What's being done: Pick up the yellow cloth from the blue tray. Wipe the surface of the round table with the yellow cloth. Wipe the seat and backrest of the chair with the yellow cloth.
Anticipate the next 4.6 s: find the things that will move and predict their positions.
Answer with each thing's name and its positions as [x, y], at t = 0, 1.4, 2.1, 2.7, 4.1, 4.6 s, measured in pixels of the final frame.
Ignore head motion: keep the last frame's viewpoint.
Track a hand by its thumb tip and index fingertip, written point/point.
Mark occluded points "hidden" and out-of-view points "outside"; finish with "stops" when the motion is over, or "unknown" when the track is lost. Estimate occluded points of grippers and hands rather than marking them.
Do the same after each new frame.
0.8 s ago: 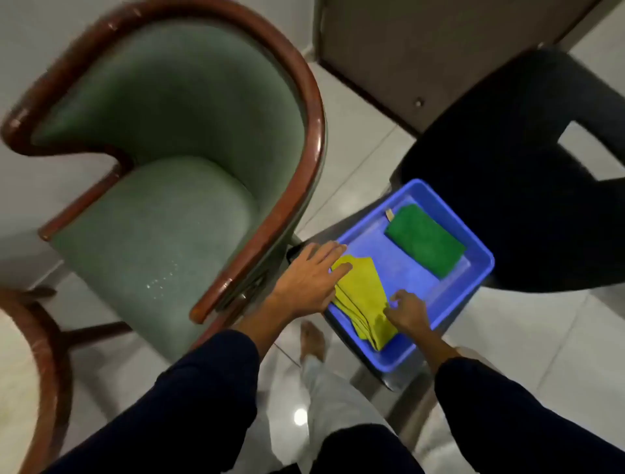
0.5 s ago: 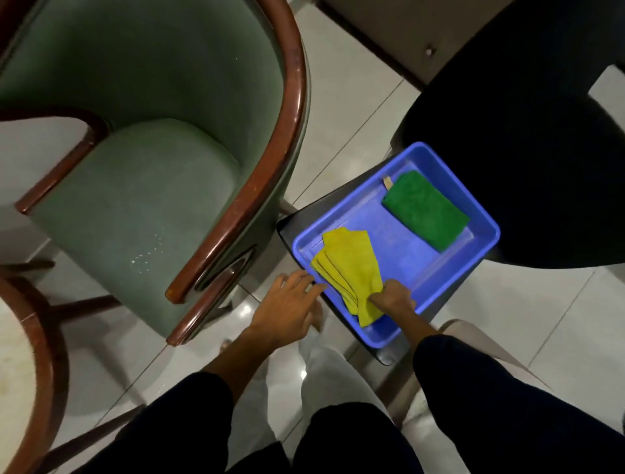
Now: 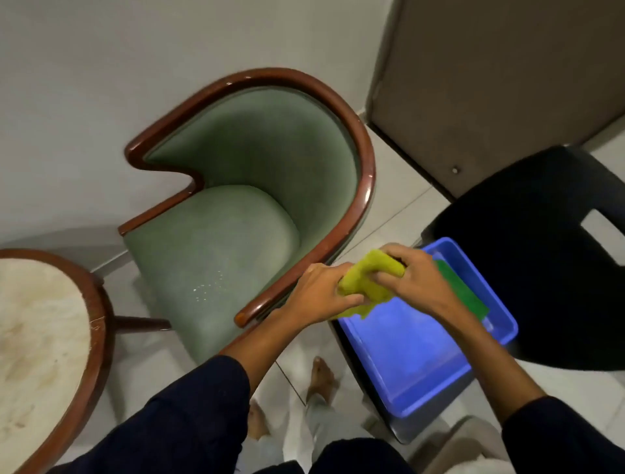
yellow cloth: [369, 281] [34, 277] [52, 340] [146, 260] [183, 254] [180, 273]
left hand: [370, 301]/[361, 271] [10, 361]/outside [66, 334]/[46, 319] [130, 279]/[118, 263] [160, 272]/[158, 253] [168, 270]/[172, 258]
right hand: [375, 276]/[371, 267] [35, 278]/[49, 255] [86, 360]/[111, 336] [184, 250]/[195, 227] [212, 266]/[209, 251] [187, 295]/[199, 275]

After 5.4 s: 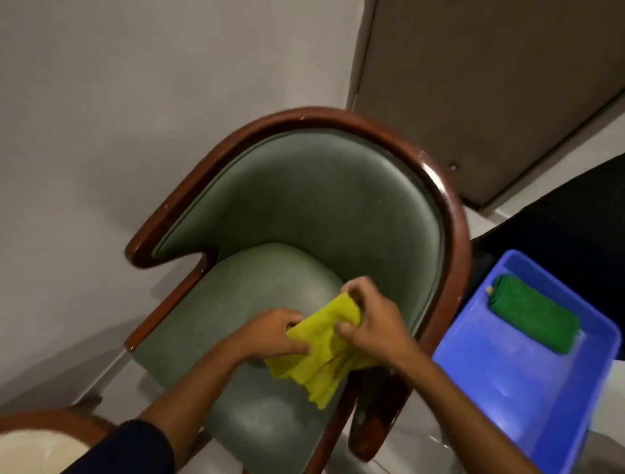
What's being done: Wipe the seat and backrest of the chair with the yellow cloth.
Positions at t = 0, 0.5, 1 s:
yellow cloth: [320, 349] [429, 213] [329, 135]
left hand: [312, 348]/[301, 340] [354, 190]/[348, 161] [244, 207]/[204, 154]
right hand: [338, 329]/[343, 299] [414, 212]/[453, 179] [325, 135]/[328, 106]

